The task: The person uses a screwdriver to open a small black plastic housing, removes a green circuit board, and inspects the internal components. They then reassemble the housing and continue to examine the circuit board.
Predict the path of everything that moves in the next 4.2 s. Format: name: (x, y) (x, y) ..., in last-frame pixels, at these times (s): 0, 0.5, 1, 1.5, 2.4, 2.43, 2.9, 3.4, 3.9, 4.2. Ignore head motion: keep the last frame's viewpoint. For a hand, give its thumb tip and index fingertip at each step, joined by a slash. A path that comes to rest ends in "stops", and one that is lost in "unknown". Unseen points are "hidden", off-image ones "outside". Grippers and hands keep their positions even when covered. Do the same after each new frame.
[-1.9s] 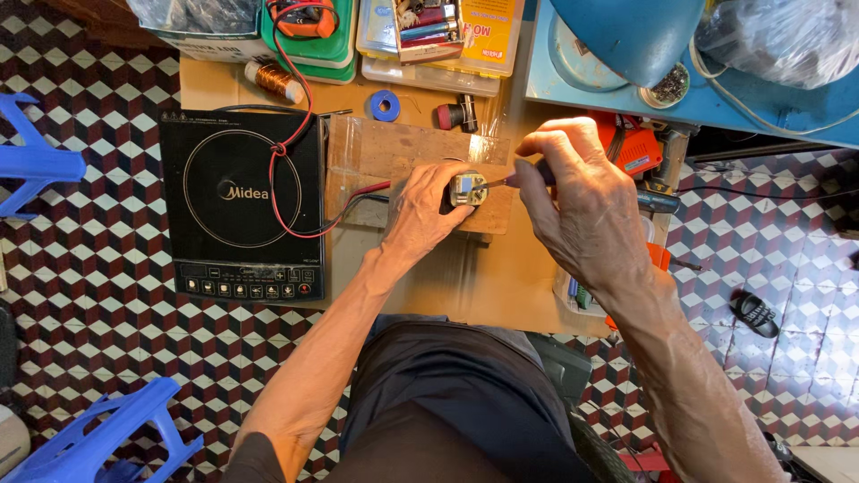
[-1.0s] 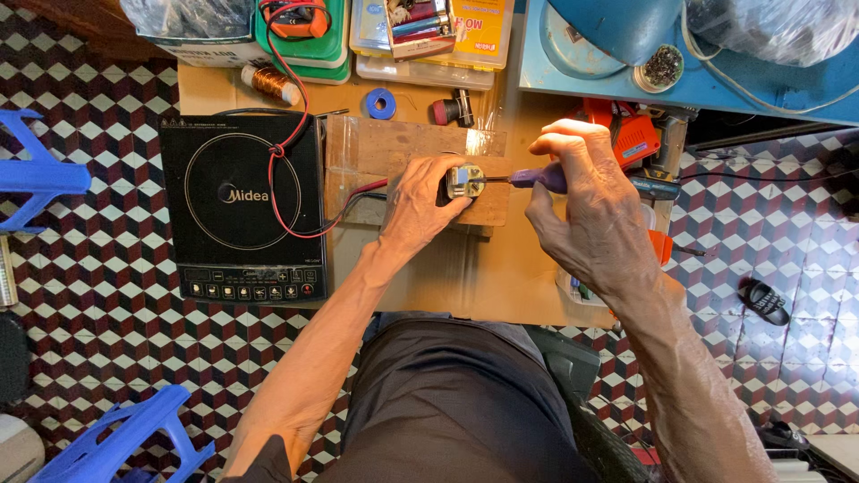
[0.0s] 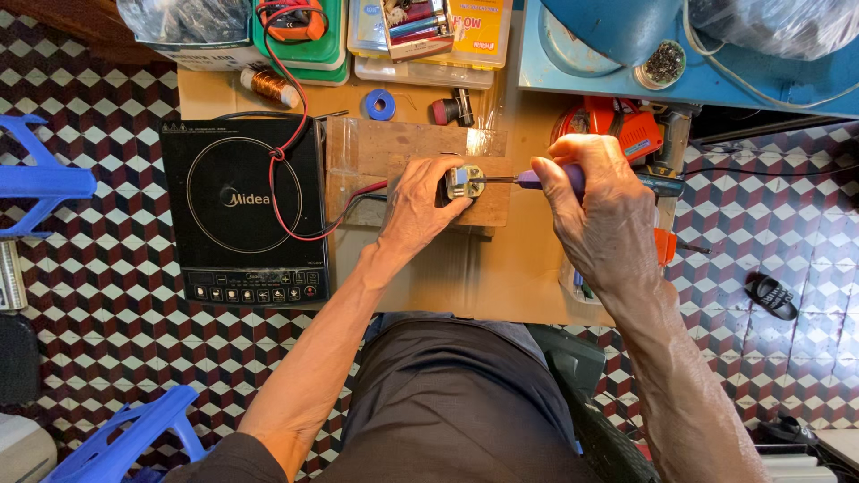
purple-handled screwdriver: (537, 178) (538, 178) (538, 178) (615, 196) (512, 237) stops
black plastic housing: (450, 186) (450, 185) (449, 184) (459, 186) (489, 172) (487, 173) (484, 173) (491, 175) stops
green circuit board: (464, 182) (464, 182) (464, 180) (468, 181) (469, 173) (466, 175) (454, 173) (449, 168) stops
left hand: (465, 202)/(460, 162) (465, 201)/(461, 163) (466, 199)/(460, 160) (464, 184)/(462, 167) (464, 172)/(464, 164) (460, 172)/(461, 165) (439, 174)/(449, 168) (433, 174)/(451, 164) stops
right hand: (538, 169)/(556, 147) (543, 167)/(555, 145) (542, 185)/(541, 162) (620, 222)/(627, 204) (504, 192)/(513, 161) (503, 192)/(513, 161) (480, 200)/(497, 147) (490, 201)/(505, 155) stops

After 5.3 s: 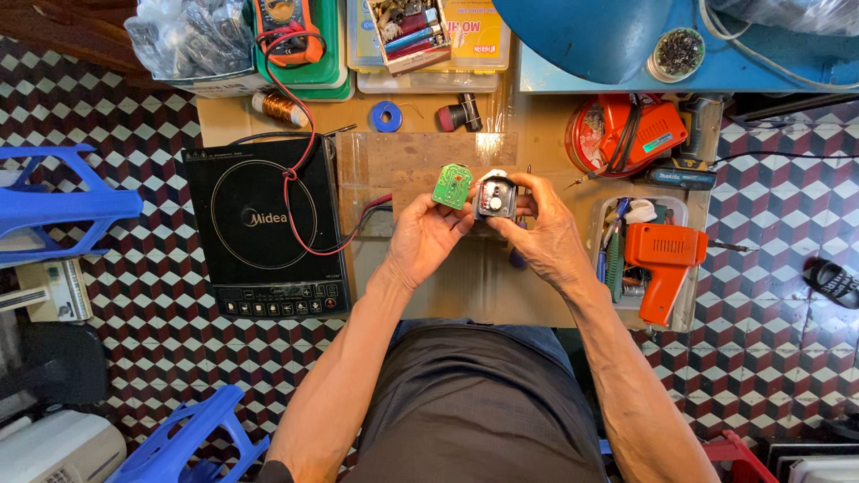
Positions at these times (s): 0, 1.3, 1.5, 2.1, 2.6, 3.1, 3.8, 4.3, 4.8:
black plastic housing: (495, 197) (489, 197) (491, 195) (492, 189) (489, 191) (490, 195) (495, 199) (505, 194) (512, 189)
green circuit board: (452, 186) (454, 185) (460, 185) (468, 188) (463, 185) (461, 191) (460, 188) (465, 186) (472, 186)
left hand: (435, 193)/(460, 187) (436, 191)/(456, 181) (442, 189)/(460, 178) (452, 196)/(464, 181) (446, 193)/(458, 178) (443, 199)/(459, 184) (444, 195)/(458, 178) (444, 179)/(466, 178) (505, 209)/(478, 170)
right hand: (491, 222)/(512, 179) (485, 220)/(501, 176) (484, 221)/(501, 175) (505, 194)/(500, 192) (508, 190)/(508, 186) (498, 202)/(506, 188) (506, 208)/(507, 192) (519, 200)/(518, 193) (523, 193)/(521, 189)

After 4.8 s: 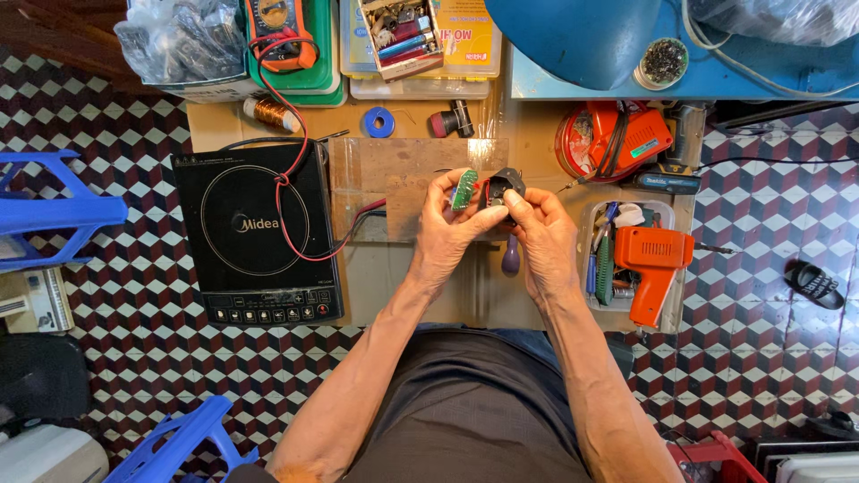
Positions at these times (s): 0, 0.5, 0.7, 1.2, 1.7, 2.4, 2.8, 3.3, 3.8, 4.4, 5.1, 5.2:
black plastic housing: (503, 192) (508, 192) (505, 194) (487, 188) (486, 194) (513, 198) (520, 203) (527, 210) (518, 216) (519, 215) (523, 206) (528, 208)
green circuit board: (464, 189) (481, 199) (479, 200) (452, 188) (452, 191) (478, 200) (479, 201) (486, 207) (478, 206) (477, 203) (482, 194) (478, 193)
left hand: (497, 212)/(470, 174) (512, 224)/(474, 166) (504, 216)/(472, 162) (458, 194)/(466, 187) (459, 202)/(470, 191) (490, 210)/(494, 194) (499, 217)/(491, 182) (504, 221)/(493, 183) (494, 220)/(491, 187) (493, 221)/(491, 178) (473, 202)/(490, 172) (460, 193)/(489, 172)
right hand: (514, 196)/(513, 192) (522, 199)/(510, 192) (526, 200)/(509, 193) (497, 212)/(498, 198) (495, 209)/(500, 201) (525, 212)/(524, 212) (533, 210)/(520, 219) (536, 220)/(526, 223) (522, 232)/(526, 224) (517, 232)/(526, 227) (531, 208)/(526, 173) (541, 208)/(530, 174)

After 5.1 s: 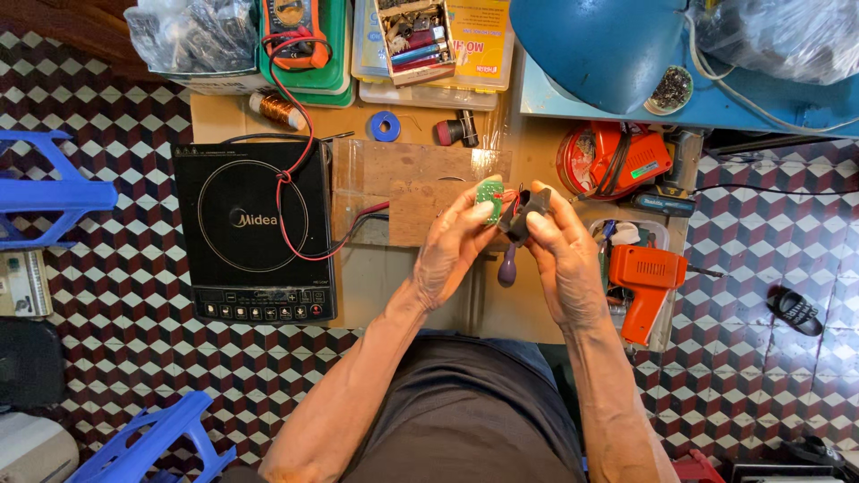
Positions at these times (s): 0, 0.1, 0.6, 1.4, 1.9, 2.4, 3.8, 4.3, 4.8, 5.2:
green circuit board: (490, 200) (485, 199) (488, 201) (494, 200) (494, 200) (495, 206) (509, 207) (508, 208) (507, 208) (516, 207)
left hand: (481, 207)/(497, 180) (469, 197)/(497, 179) (464, 189)/(498, 180) (471, 194)/(500, 180) (472, 195)/(499, 180) (477, 203)/(499, 178) (514, 222)/(511, 186) (515, 225)/(505, 187) (516, 226)/(504, 190) (531, 225)/(511, 188)
right hand: (538, 217)/(533, 183) (548, 218)/(536, 184) (564, 209)/(538, 183) (560, 209)/(535, 189) (563, 207)/(533, 186) (570, 209)/(533, 187) (557, 212)/(541, 180) (553, 215)/(534, 181) (543, 217)/(528, 181) (553, 216)/(532, 181)

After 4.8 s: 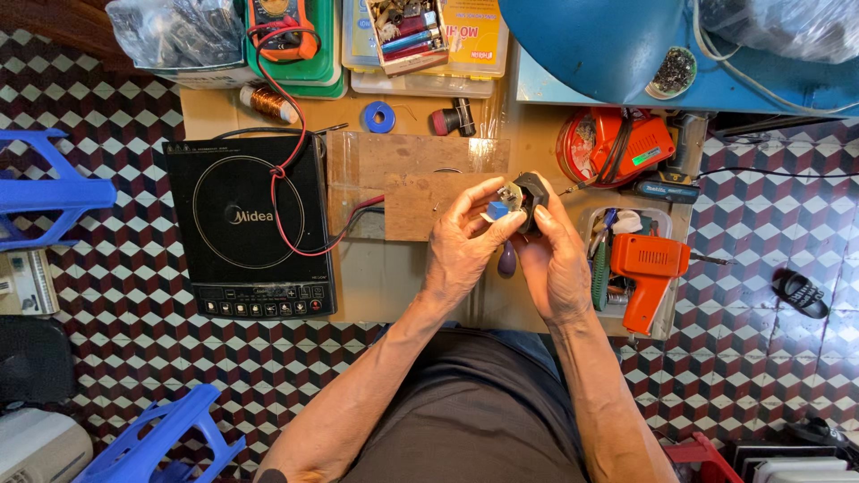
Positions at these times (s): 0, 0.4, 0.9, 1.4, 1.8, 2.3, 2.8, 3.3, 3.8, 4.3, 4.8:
black plastic housing: (530, 201) (532, 195) (542, 194) (535, 205) (536, 211) (543, 209) (509, 209) (509, 234) (482, 233) (436, 218) (419, 191)
green circuit board: (506, 203) (515, 202) (524, 205) (513, 207) (515, 212) (521, 210) (504, 209) (509, 236) (481, 233) (432, 218) (407, 186)
left hand: (515, 221)/(503, 183) (530, 221)/(510, 182) (540, 224)/(520, 180) (519, 230)/(513, 183) (519, 240)/(518, 190) (530, 235)/(525, 190) (512, 224)/(505, 180) (470, 227)/(478, 208) (458, 237)/(478, 222) (417, 224)/(427, 223) (390, 186)/(415, 188)
right hand: (543, 212)/(528, 174) (554, 210)/(532, 174) (564, 213)/(552, 176) (546, 223)/(559, 173) (548, 232)/(558, 177) (554, 225)/(552, 183) (534, 207)/(521, 191) (541, 234)/(523, 220) (511, 220)/(494, 210) (468, 200)/(459, 199) (450, 217)/(447, 195)

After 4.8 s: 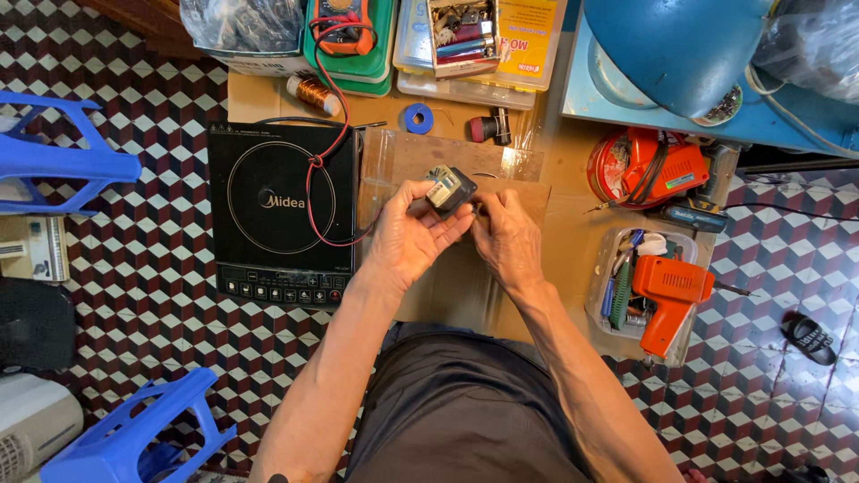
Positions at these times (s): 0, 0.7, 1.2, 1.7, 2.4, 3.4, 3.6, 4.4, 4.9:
black plastic housing: (452, 192) (509, 191) (522, 192) (523, 186) (527, 198) (528, 215) (531, 213) stops
green circuit board: (442, 185) (499, 181) (518, 184) (524, 189) (530, 204) (529, 214) stops
left hand: (426, 184)/(447, 189) (480, 178)/(501, 189) (505, 192)/(510, 189) (520, 204)/(512, 188) (525, 221)/(516, 195) (531, 223)/(519, 212) (534, 224)/(521, 209) (535, 223)/(525, 207) (534, 225)/(531, 199)
right hand: (478, 221)/(477, 199) (560, 219)/(558, 217) (566, 218)/(561, 199) (554, 222)/(548, 199) (557, 216)/(556, 201) stops

